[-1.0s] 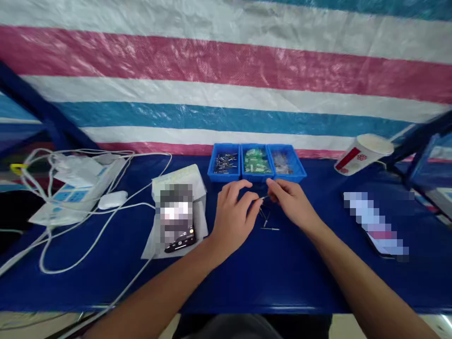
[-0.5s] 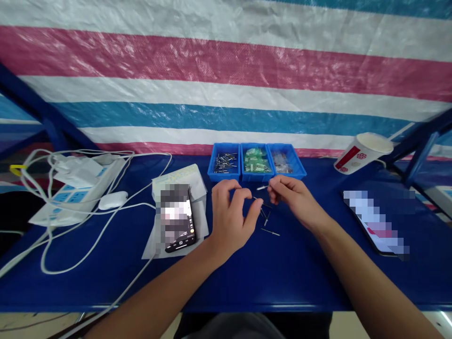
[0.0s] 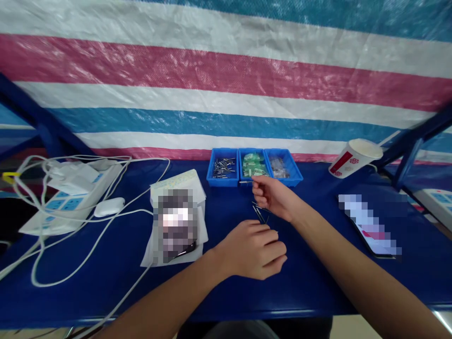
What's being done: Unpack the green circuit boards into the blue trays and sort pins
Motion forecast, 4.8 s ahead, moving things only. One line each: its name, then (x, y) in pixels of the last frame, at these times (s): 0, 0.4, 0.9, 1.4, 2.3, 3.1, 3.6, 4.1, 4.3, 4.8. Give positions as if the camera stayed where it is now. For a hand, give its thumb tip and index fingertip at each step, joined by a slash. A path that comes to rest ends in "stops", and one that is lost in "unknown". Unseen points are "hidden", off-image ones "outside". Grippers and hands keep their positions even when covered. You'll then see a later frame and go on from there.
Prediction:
thin metal pin: hidden hidden (264, 210) (262, 193) (251, 195) (260, 193) (254, 193) (238, 193) (232, 168) hidden
left hand: (285, 255)/(275, 254) (274, 244)/(266, 238) (268, 235)/(264, 237) (260, 219)/(258, 225) (248, 197)/(248, 198) (249, 207)/(243, 203) (276, 236)/(282, 237) (275, 240)/(278, 246) (277, 242)/(279, 247) (274, 235)/(277, 239)
right hand: (250, 175)/(255, 185) (256, 193)/(260, 198) (269, 214)/(269, 214) (263, 199)/(264, 198) (256, 195)/(248, 199) (260, 192)/(257, 194) (256, 179)/(264, 193) (242, 181)/(250, 197) (243, 169)/(236, 175) (246, 207)/(255, 204)

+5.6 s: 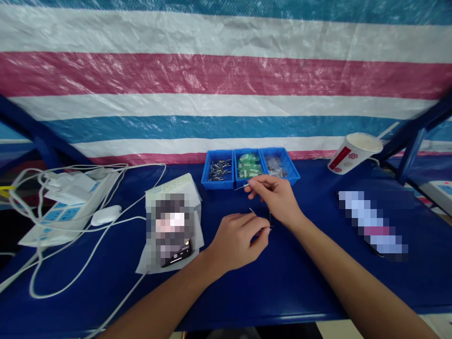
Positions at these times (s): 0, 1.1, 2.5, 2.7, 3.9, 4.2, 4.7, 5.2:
thin metal pin: (242, 187) (236, 195) (250, 191) (243, 193) hidden hidden hidden hidden
thin metal pin: hidden hidden hidden hidden (251, 189) (251, 194) (245, 197) (278, 177)
left hand: (264, 228)/(267, 231) (229, 195)/(235, 192) (275, 243)/(273, 246) (275, 241)/(274, 246) (268, 231)/(267, 237) (245, 202)/(243, 219) (241, 201)/(241, 219) (272, 236)/(260, 244)
right hand: (249, 182)/(248, 186) (243, 196)/(239, 194) (253, 180)/(260, 192) (245, 181)/(249, 192) (250, 182)/(249, 187) (249, 186)/(251, 187) (245, 186)/(255, 199) (276, 178)/(274, 180)

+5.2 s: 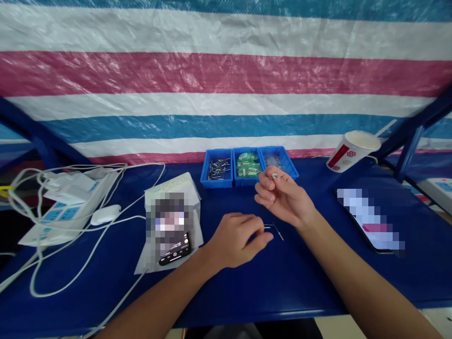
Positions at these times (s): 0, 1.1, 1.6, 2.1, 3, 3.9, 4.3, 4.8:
thin metal pin: hidden hidden hidden hidden (249, 192) (242, 197) (272, 185) (230, 177)
left hand: (269, 234)/(258, 242) (276, 255)/(266, 247) (270, 238)/(260, 240) (268, 233)/(256, 238) (247, 209)/(246, 206) (240, 202)/(237, 192) (241, 207)/(236, 198) (258, 225)/(262, 227)
right hand: (272, 176)/(271, 179) (265, 231)/(262, 223) (260, 230)/(258, 227) (256, 217)/(259, 216) (249, 193)/(249, 198) (248, 190)/(254, 201) (272, 189)/(268, 186) (239, 181)/(235, 185)

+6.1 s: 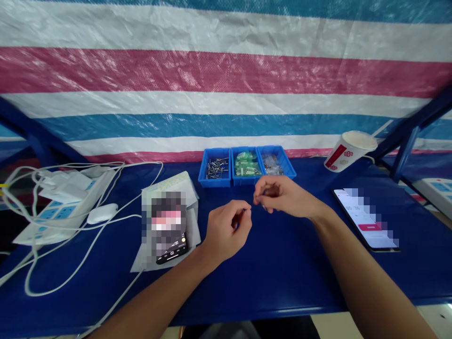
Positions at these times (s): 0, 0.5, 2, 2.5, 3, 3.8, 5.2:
thin metal pin: (256, 200) (246, 195) (242, 197) (228, 170) hidden hidden hidden
thin metal pin: hidden hidden hidden hidden (273, 205) hidden (243, 192)
left hand: (246, 211)/(251, 212) (243, 202)/(246, 204) (269, 243)/(265, 240) (273, 245)/(266, 241) stops
right hand: (258, 203)/(256, 199) (247, 191)/(246, 190) (245, 188)/(249, 197) (234, 174)/(227, 176) (276, 212)/(280, 209) (242, 204)/(229, 203) (243, 180)/(253, 191)

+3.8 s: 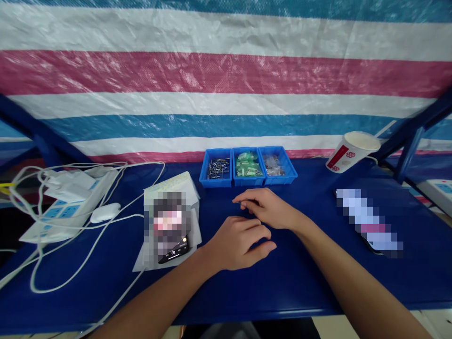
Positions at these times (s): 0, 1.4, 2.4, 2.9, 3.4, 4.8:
blue plastic tray: (249, 165) (249, 165) (249, 165) (248, 164) (251, 159) (241, 192)
pile of bagged green circuit boards: (248, 164) (248, 164) (248, 164) (248, 163) (250, 159) (242, 192)
left hand: (274, 244)/(267, 242) (275, 244)/(268, 243) (241, 202)/(242, 208) (233, 196)/(230, 189) (233, 197)/(222, 183) (215, 191)/(211, 185)
right hand: (243, 204)/(230, 204) (244, 180)/(254, 192) (253, 172)/(250, 180) (252, 173)/(253, 177) (258, 167)/(257, 177) (275, 170)/(280, 192)

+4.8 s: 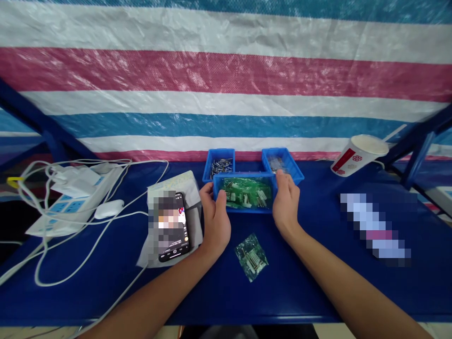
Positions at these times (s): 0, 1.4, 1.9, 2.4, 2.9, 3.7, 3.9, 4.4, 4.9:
blue plastic tray: (245, 193) (246, 192) (248, 194) (251, 195) (261, 195) (268, 172) (251, 164) (250, 159) (253, 164)
pile of bagged green circuit boards: (246, 193) (253, 226) (254, 227) (262, 240) stops
left hand: (219, 191)/(214, 185) (224, 193)/(222, 202) (225, 193)/(221, 204) (227, 194)/(222, 204) (230, 206)/(227, 197) (246, 215)/(244, 182) (247, 216)/(237, 174) (247, 206)/(239, 170) (240, 199)/(242, 187)
right hand: (280, 172)/(285, 194) (269, 180)/(259, 183) (272, 185)/(259, 184) (278, 183)/(264, 183) (292, 178)/(279, 178) (314, 157)/(284, 161) (267, 172)/(266, 159) (247, 201)/(252, 185) (251, 185)/(260, 187)

